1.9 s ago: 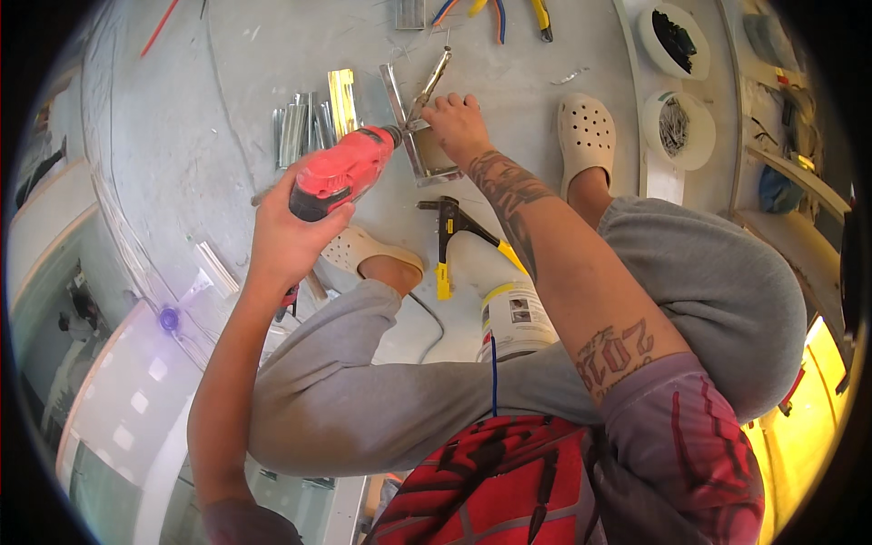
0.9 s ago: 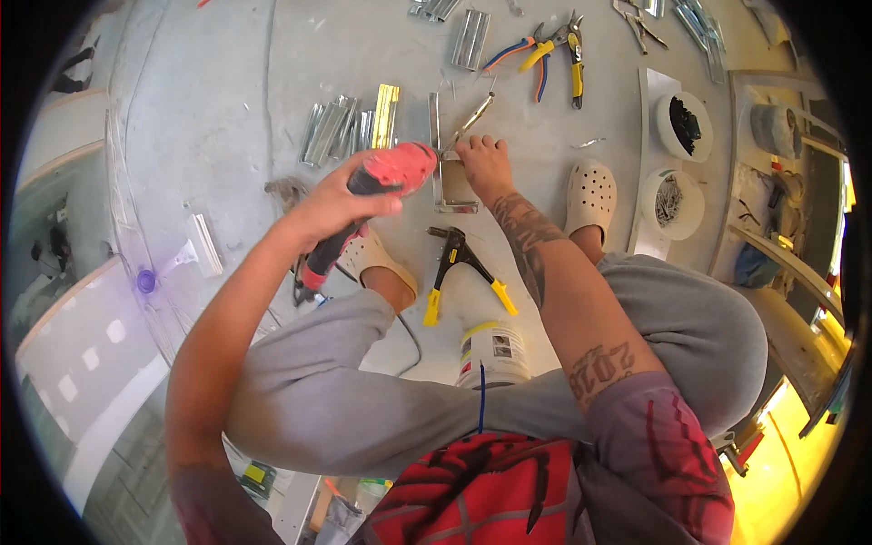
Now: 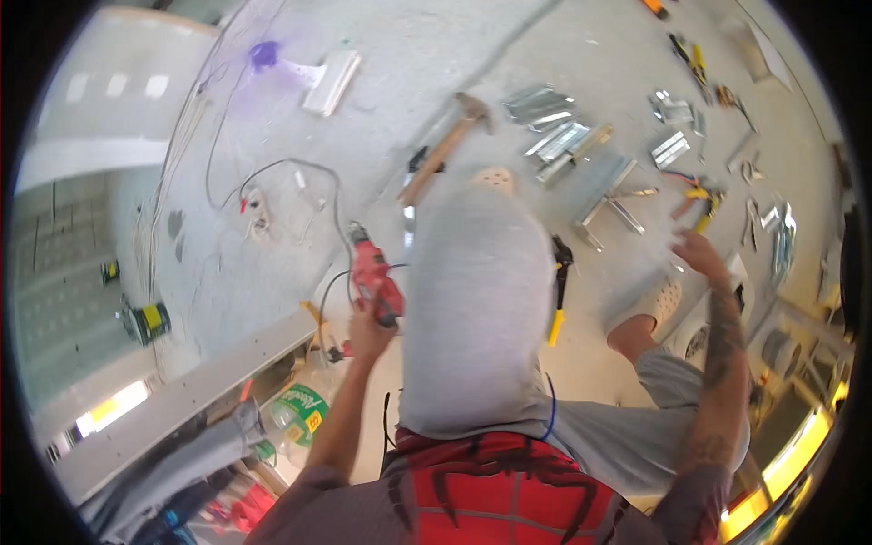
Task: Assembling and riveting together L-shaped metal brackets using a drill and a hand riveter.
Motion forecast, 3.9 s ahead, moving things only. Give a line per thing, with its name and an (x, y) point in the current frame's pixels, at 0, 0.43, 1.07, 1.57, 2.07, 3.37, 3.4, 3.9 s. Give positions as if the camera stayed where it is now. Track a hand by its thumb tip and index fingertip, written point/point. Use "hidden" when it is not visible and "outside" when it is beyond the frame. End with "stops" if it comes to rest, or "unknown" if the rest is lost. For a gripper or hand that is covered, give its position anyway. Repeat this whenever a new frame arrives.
red corded drill: (373, 277) (398, 283) (478, 305) stops
black hand riveter with yellow grips: (561, 270) (561, 270) (561, 270) (544, 265) (640, 284) (654, 220) (653, 214) (719, 272)
small silver rivet: hidden hidden hidden hidden hidden (733, 186) (729, 179) (803, 254)
left hand: (391, 319)/(375, 276) (400, 315)/(387, 304) (406, 73)/(407, 46) (517, 269)/(514, 250) (599, 283)/(614, 259) (610, 245)/(623, 182) (611, 245)/(626, 182) (658, 278)/(677, 221)
right hand: (680, 244)/(685, 229) (778, 325)/(780, 320) (683, 347)/(686, 347) (692, 347)/(694, 349) (714, 344)/(713, 344) (748, 184)/(746, 173) (748, 182)/(746, 173) (702, 284)/(692, 125)

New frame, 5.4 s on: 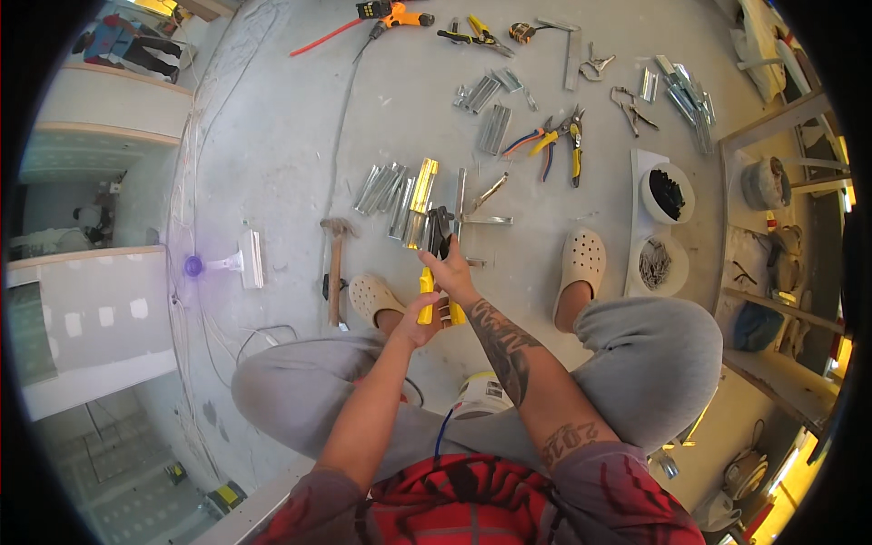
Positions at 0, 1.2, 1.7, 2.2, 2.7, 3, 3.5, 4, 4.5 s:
black hand riveter with yellow grips: (437, 245) (450, 252) (458, 249) (455, 251) (453, 247) (445, 249) (454, 240) (376, 239) (369, 220)
left hand: (435, 289)/(451, 280) (463, 292)/(462, 283) (465, 285)/(457, 278) (469, 295)/(471, 295) (459, 276)/(456, 281) (461, 291)/(463, 289) (466, 283)/(462, 278) (339, 283)/(354, 276) (375, 263)/(367, 254)
right hand: (424, 248)/(454, 232) (449, 246)/(442, 255) (465, 241)/(453, 252) (450, 256)/(449, 258) (464, 245)/(452, 253) (438, 247)/(441, 256) (444, 252)/(460, 252) (414, 235)/(410, 253) (508, 206)/(510, 200)

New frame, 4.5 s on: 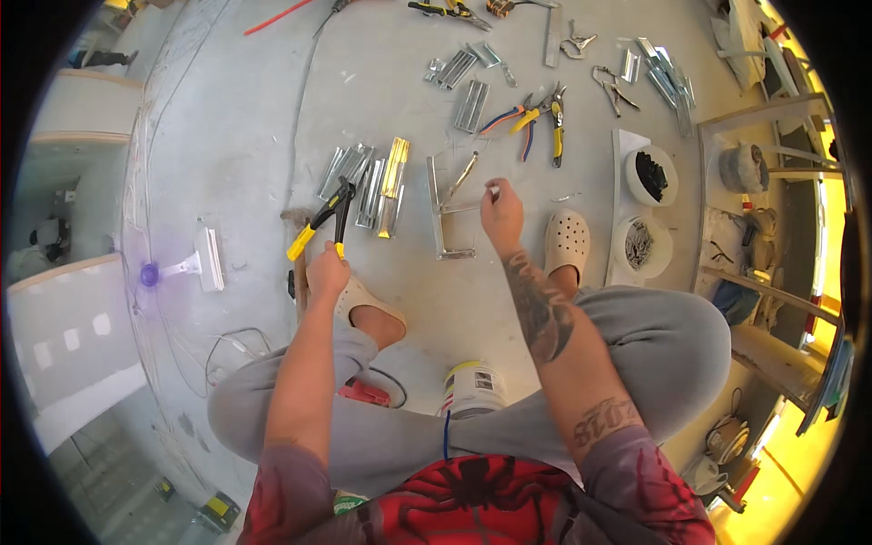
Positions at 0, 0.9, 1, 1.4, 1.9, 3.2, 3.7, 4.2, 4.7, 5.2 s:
black hand riveter with yellow grips: (334, 208) (350, 236) stops
F-shaped metal bracket assembly: (440, 208) (451, 174) (459, 180) (464, 215) (474, 222) (423, 121) (334, 207) (310, 254) (303, 242) (300, 242)
steel locking C-clamp pliers: (461, 177) (493, 204) (490, 215) (486, 245) (494, 267) (443, 318) stops
left hand: (343, 255)/(333, 245) (500, 244)/(488, 257) (494, 239)/(497, 257) (480, 261)/(493, 275) (481, 253)/(492, 265) (436, 273)/(422, 262) (338, 281)/(321, 241) (344, 278)/(337, 268) (337, 265)/(327, 262) (334, 273)/(323, 267)
right hand: (489, 189)/(489, 182) (494, 206)/(503, 209) (485, 217)/(494, 223) (482, 242)/(491, 236) (486, 252)/(489, 248) (412, 148)/(418, 110) (351, 247)/(325, 187) (308, 268)/(309, 231) (306, 251)/(316, 225) (306, 254)/(316, 231)

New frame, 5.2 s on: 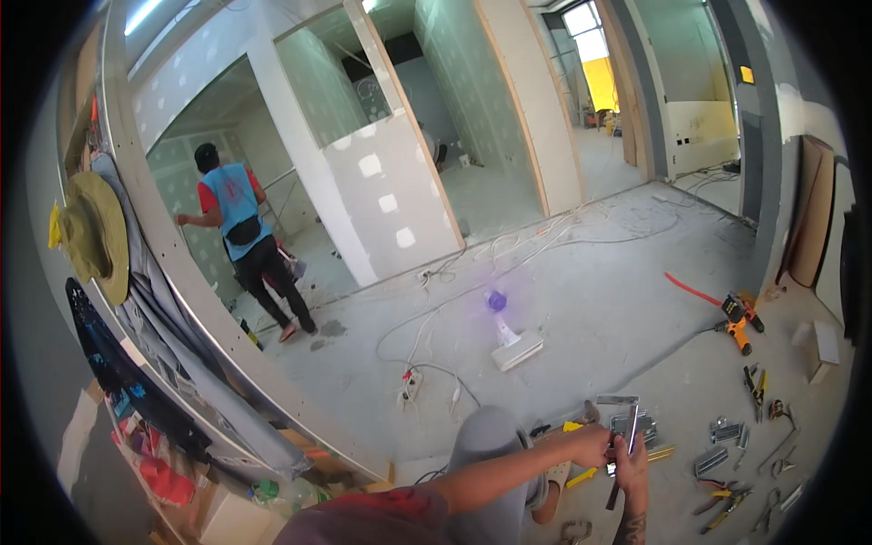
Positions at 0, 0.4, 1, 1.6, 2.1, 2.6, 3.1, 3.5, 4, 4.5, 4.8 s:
F-shaped metal bracket assembly: (629, 429) (621, 434) (621, 416) (695, 407) (700, 417) (700, 415) (683, 412) (708, 398) (735, 405) hidden hidden
left hand: (608, 456)/(605, 448) (599, 453)/(605, 442) (602, 438)/(597, 435) (644, 426)/(666, 410) (649, 432)/(677, 412) (653, 385)/(674, 355) (629, 378)/(634, 383) (609, 382)/(633, 356) (704, 472)/(721, 452) (662, 461)/(664, 459) (587, 507)/(586, 501)
right hand: (617, 435)/(623, 433) (615, 437)/(626, 437) (611, 445)/(638, 405) (676, 453)/(708, 388) (679, 457)/(714, 394) (655, 437)/(687, 406) (640, 448)/(693, 399) (678, 439)/(722, 383) (760, 445)/(750, 394) unknown

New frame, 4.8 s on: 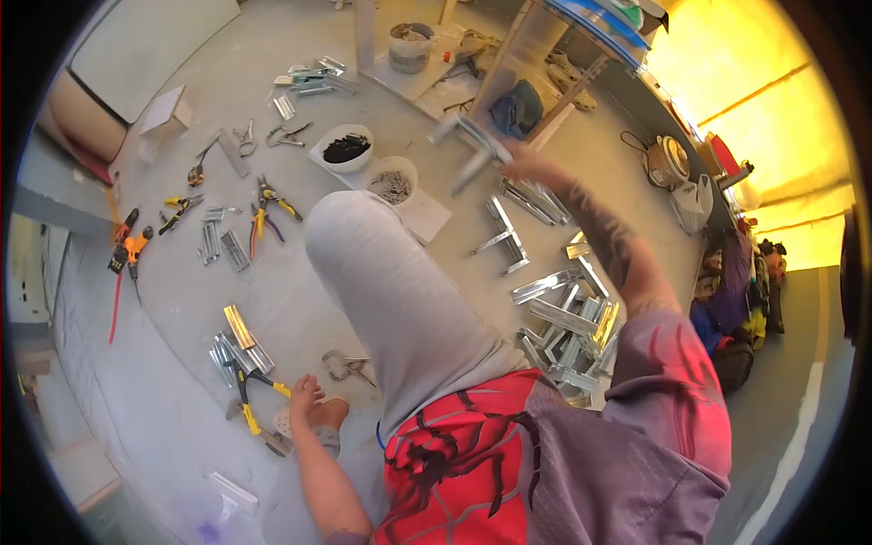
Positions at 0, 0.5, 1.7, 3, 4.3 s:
F-shaped metal bracket assembly: (476, 140) (501, 221) (511, 181) (504, 232) (484, 222)
left hand: (313, 369)/(311, 368) (304, 384)/(300, 383) (314, 372)/(309, 369) (324, 394)/(319, 387) (321, 406)/(316, 398)
right hand: (507, 166)/(494, 144) (516, 245)/(515, 223) (508, 161)/(481, 161) (522, 232)/(517, 228) (517, 192)/(514, 180)

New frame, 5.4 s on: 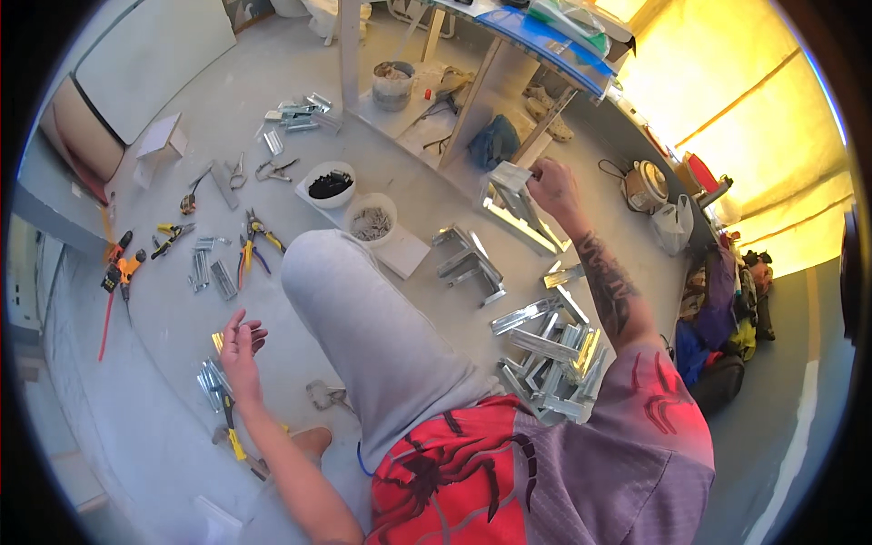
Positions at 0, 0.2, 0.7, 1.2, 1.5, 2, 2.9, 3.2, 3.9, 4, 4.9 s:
L-shaped metal bracket: (515, 202) (484, 196) (150, 215) (182, 401) (170, 328) (165, 230) (164, 215) (149, 245) (154, 315) (154, 314) (173, 344)
short metal channel piece: (226, 349) (226, 349) (226, 349) (226, 349) (226, 349) (228, 349) (201, 354) (166, 350) (182, 370) (183, 385) (204, 393)
short metal channel piece: hidden hidden hidden hidden (191, 426) (223, 397) (254, 370) (290, 364) stops
left hand: (242, 322)/(242, 308) (241, 347)/(242, 335) (160, 350)/(162, 289) (190, 425)/(205, 366) (170, 369)/(217, 337) (242, 359)/(233, 363) (216, 369)/(216, 366) (183, 376)/(184, 362) (221, 371)/(182, 366) (207, 382)/(184, 366) (198, 380)/(217, 362)
right hand: (531, 173)/(534, 171) (515, 169)/(515, 165) (173, 89)/(166, 83) (152, 339)/(146, 309) (150, 297)/(160, 329) (160, 231)/(171, 235) (180, 247)/(177, 238) (165, 292)/(160, 271) (176, 348)/(176, 325) (168, 339)/(177, 323) (169, 326)/(197, 324)

